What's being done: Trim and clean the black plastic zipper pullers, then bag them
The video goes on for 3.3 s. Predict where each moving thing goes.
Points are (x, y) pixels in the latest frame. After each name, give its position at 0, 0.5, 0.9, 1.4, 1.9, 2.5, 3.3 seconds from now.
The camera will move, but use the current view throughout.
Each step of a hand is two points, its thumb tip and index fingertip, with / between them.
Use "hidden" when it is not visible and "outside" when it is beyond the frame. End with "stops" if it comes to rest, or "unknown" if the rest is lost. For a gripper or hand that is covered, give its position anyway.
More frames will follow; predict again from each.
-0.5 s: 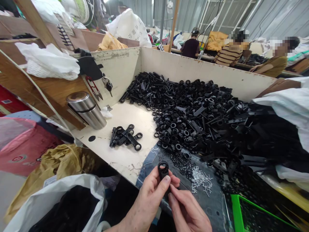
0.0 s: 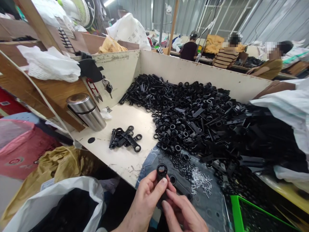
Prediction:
black plastic zipper puller with ring end: (162, 179) (159, 182) (166, 202) (165, 198) (163, 194) (160, 190) (166, 191)
left hand: (170, 177)/(172, 179) (167, 180)/(170, 184) (171, 219)/(180, 202) (167, 204)/(173, 191) (159, 203)/(160, 185) (153, 200)/(156, 180) (163, 200)/(172, 183)

